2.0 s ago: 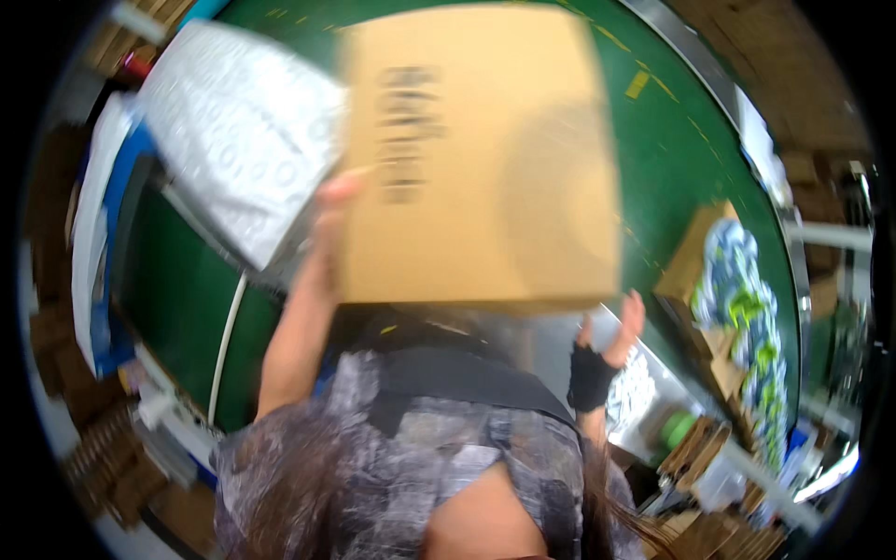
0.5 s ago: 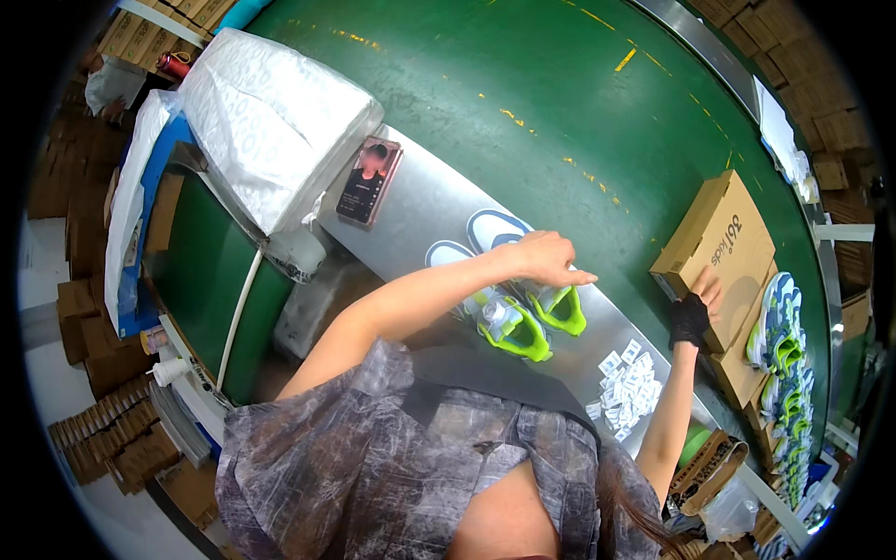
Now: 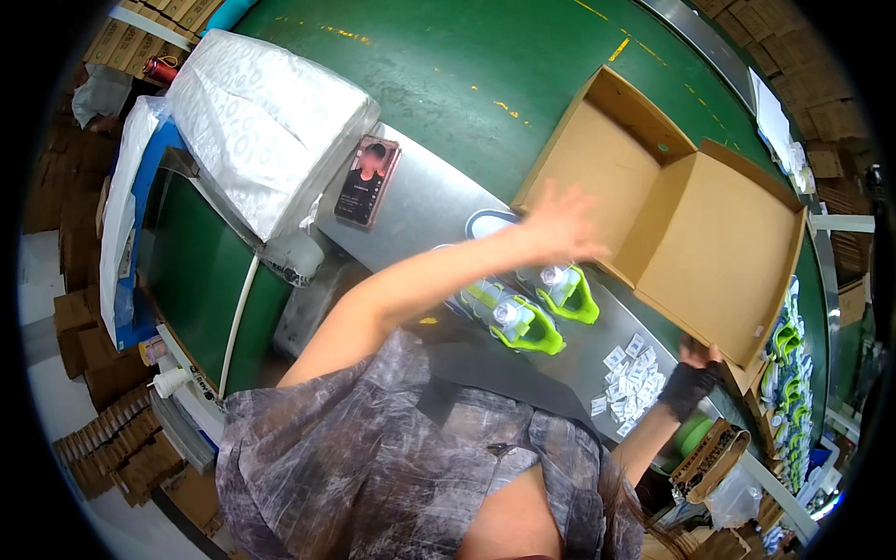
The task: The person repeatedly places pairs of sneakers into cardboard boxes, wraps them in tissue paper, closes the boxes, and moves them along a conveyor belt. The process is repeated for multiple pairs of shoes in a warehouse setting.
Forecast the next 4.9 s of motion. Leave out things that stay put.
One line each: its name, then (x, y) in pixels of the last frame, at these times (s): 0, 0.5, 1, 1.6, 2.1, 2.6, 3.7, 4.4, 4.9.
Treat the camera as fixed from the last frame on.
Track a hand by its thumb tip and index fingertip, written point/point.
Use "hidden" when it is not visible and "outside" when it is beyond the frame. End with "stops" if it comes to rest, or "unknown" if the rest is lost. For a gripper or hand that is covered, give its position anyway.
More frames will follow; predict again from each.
brown 361 kids shoebox: (658, 217) (616, 162) stops
blue and lime sneaker: (539, 269) (539, 269) (539, 269) (539, 269) (539, 269) (539, 269) (539, 269) (620, 162) hidden
white patterned tissue sheet: hidden hidden (275, 135) (448, 72) (652, 131) (623, 145) (650, 171) (664, 192) (643, 174)
white patterned tissue sheet: hidden hidden hidden hidden (329, 70) (313, 73) outside outside (413, 13)
small white desiccant packet: hidden (613, 364) (570, 162) hidden hidden hidden hidden hidden hidden
left hand: (598, 255)/(587, 229) (415, 155)/(416, 149) (288, 138)/(283, 142) outside/(376, 6) (658, 197)/(692, 124) (656, 246)/(653, 229) (501, 85)/(498, 111) (479, 101)/(469, 102) (455, 92)/(433, 44)
right hand: (718, 347)/(717, 333) (611, 354)/(616, 354) (566, 230)/(583, 201) (465, 248)/(501, 181) (708, 167)/(732, 166) (769, 210)/(774, 210) (678, 361)/(687, 344) (632, 181)/(624, 194) (610, 227)/(637, 207)

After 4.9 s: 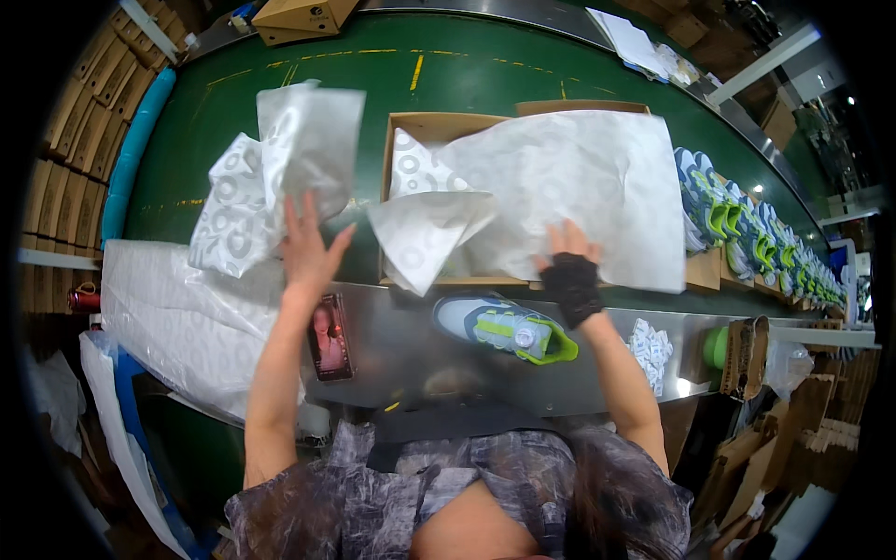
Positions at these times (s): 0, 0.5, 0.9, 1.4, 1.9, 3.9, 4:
brown 361 kids shoebox: (511, 196) (511, 196) (511, 196) (511, 196) (511, 196) (605, 224) (579, 225)
blue and lime sneaker: (507, 329) (507, 329) (507, 329) (507, 329) (534, 287) hidden hidden
white patterned tissue sheet: (539, 196) (515, 196) (492, 199) (518, 192) (518, 192) hidden hidden
white patterned tissue sheet: (273, 175) (281, 191) stops
left hand: (348, 229)/(306, 194) (298, 269)/(281, 255) (419, 232)/(405, 191) (497, 261)/(485, 246) (492, 310)/(487, 285) (466, 210)/(484, 214) (431, 231)/(450, 228)
right hand: (537, 258)/(550, 229) (512, 231)/(499, 189) (513, 219)/(503, 203) (627, 314)/(631, 305) (602, 310)/(587, 304) (611, 295)/(612, 265) (620, 292)/(632, 256)

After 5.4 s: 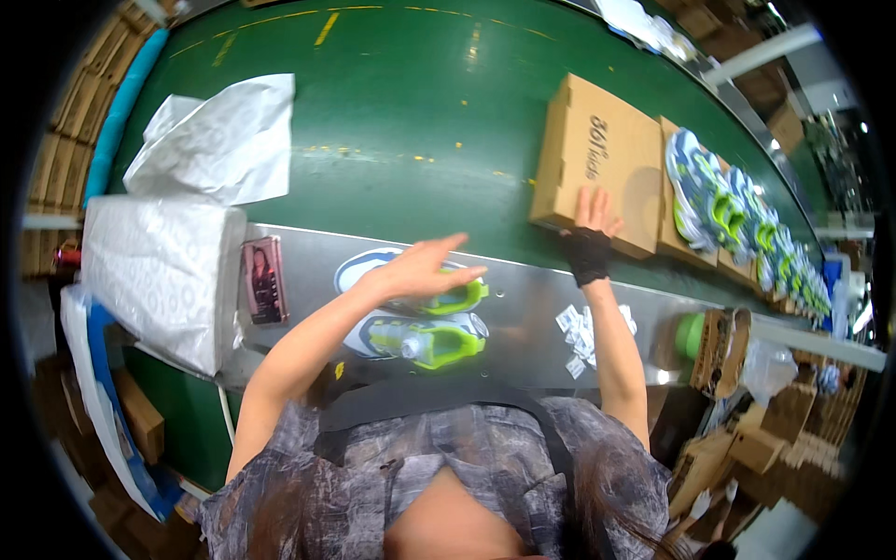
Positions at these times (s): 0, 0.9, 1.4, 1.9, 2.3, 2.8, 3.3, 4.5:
brown 361 kids shoebox: (599, 168) (511, 169) stops
blue and lime sneaker: (413, 281) (355, 278) (355, 278) (355, 278) (355, 278) (355, 278) (355, 278) hidden
white patterned tissue sheet: (217, 143) (208, 146) (228, 159) (375, 159) (487, 103) (450, 150) (488, 163) (457, 141)
small white desiccant packet: hidden (567, 315) (439, 203) hidden hidden hidden hidden hidden
left hand: (480, 273)/(465, 236) (292, 185)/(266, 165) (299, 168)/(300, 167) (580, 252)/(564, 239) (499, 222)/(487, 179) (328, 147)/(273, 146) (326, 179)/(332, 177) (412, 210)/(414, 166)
right hand: (571, 233)/(585, 190) (556, 317)/(558, 308) (517, 268)/(517, 243) (560, 242)/(580, 222) (705, 254)/(722, 245) (743, 270)/(764, 269) (537, 321)/(537, 301) (516, 230)/(528, 210)

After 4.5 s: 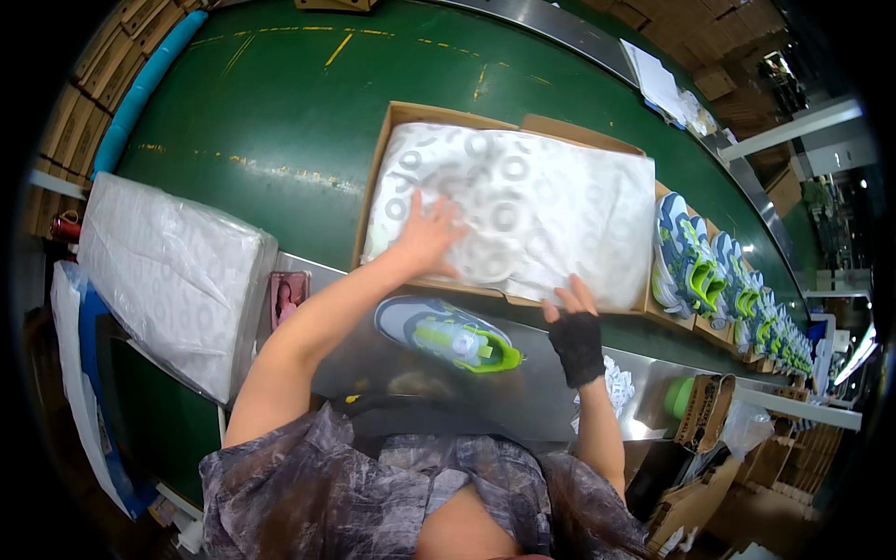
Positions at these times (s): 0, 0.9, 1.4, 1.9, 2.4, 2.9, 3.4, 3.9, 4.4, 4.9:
brown 361 kids shoebox: (507, 210) (507, 210) (540, 204) (474, 208) (356, 279) (160, 428) (160, 428) hidden hidden hidden
brown 361 kids shoebox: (669, 301) (669, 301) (669, 301) (669, 301) (669, 301) (669, 301) (669, 301) (669, 301) (671, 267) (596, 271)
blue and lime sneaker: (448, 335) (436, 186) (511, 215) hidden hidden hidden hidden hidden hidden hidden
blue and lime sneaker: (676, 256) (676, 256) (676, 256) (676, 256) (676, 256) (676, 256) (659, 243) (534, 355) (508, 403) (508, 403)
blue and lime sneaker: (699, 259) (699, 259) (699, 259) (699, 259) (699, 259) (699, 259) (703, 261) (592, 334) (557, 380) (542, 379)
left hand: (452, 264)/(459, 221) (417, 198)/(410, 182) (468, 205)/(476, 217) (419, 195)/(422, 202) (258, 313)/(293, 296) (184, 431)/(206, 413) (287, 331)/(303, 322) (530, 311)/(522, 288) (564, 353)/(542, 332) (533, 312)/(506, 304)
right hand: (553, 303)/(566, 287) (496, 341)/(497, 318) (548, 294)/(555, 285) (533, 310)/(520, 265) outside (559, 380)/(559, 359) (651, 284)/(671, 258) (560, 398)/(573, 379) (621, 302)/(637, 281) (655, 347)/(653, 341)

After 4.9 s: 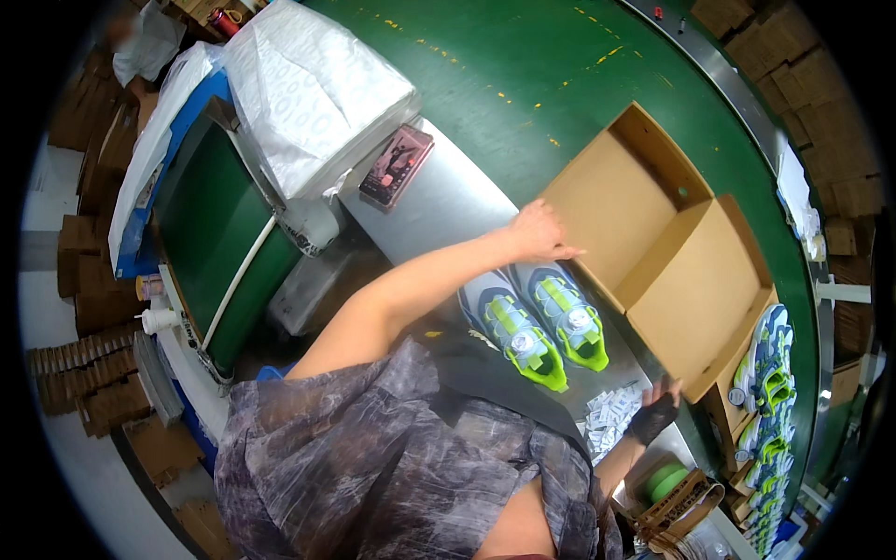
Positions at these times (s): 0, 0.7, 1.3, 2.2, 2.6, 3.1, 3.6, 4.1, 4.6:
blue and lime sneaker: (514, 329) (514, 329) (514, 329) (514, 329) (514, 329) (509, 333) (621, 180) hidden hidden
white patterned tissue sheet: hidden (321, 98) (337, 109) (597, 215) (611, 244) (616, 222) (623, 189) (638, 186) (623, 193)
small white desiccant packet: hidden (652, 400) (549, 201) hidden hidden hidden hidden hidden hidden
left hand: (582, 256)/(562, 241) (345, 124)/(346, 120) (290, 102)/(290, 106) (573, 190)/(603, 157) (519, 102)/(504, 64) (504, 75)/(500, 79) (546, 36)/(541, 43) (586, 190)/(599, 168) (552, 235)/(584, 203)
right hand: (675, 381)/(675, 378) (652, 401)/(656, 399) (616, 212)/(610, 230) (767, 376)/(767, 376) (723, 436)/(727, 441) (524, 388)/(540, 374) (622, 196)/(616, 210) (671, 302)/(690, 298) (612, 378)/(595, 369)

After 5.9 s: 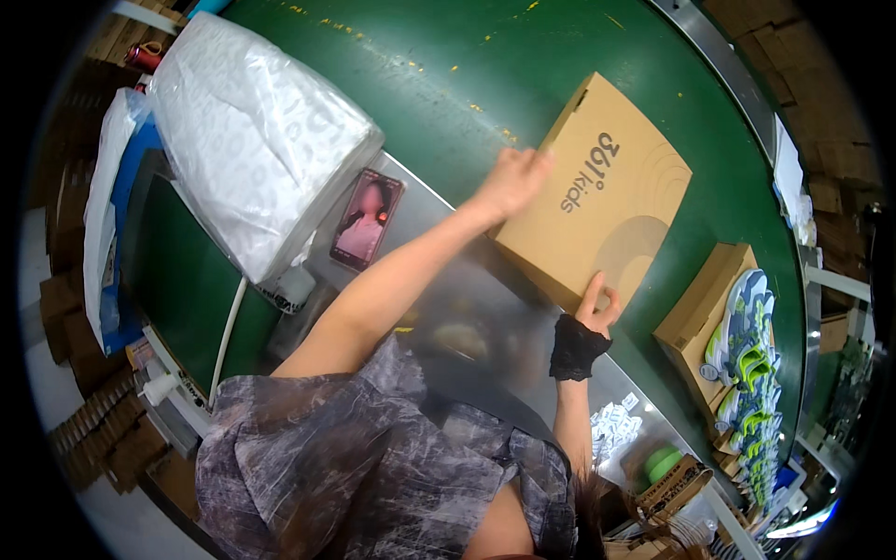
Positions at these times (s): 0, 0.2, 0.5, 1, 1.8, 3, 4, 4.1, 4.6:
brown 361 kids shoebox: (594, 196) (586, 197) (590, 209) (176, 196) (136, 288) hidden hidden hidden hidden
blue and lime sneaker: (734, 329) (734, 329) (734, 329) (734, 329) (734, 329) (734, 329) (748, 334) (744, 333) (509, 380)
blue and lime sneaker: (757, 329) (757, 329) (757, 329) (757, 329) (757, 329) (757, 329) (769, 345) (764, 345) (559, 353)
left hand: (549, 154)/(538, 159) (547, 167)/(535, 165) (542, 156)/(557, 174) (151, 301)/(165, 268) unknown
right hand: (581, 319)/(602, 273) (581, 317)/(598, 269) (616, 334)/(643, 286) (593, 346)/(612, 335) (588, 353)/(597, 342) (596, 359)/(603, 350) (722, 353)/(742, 347) (720, 360)/(738, 354) (607, 391)/(617, 378)

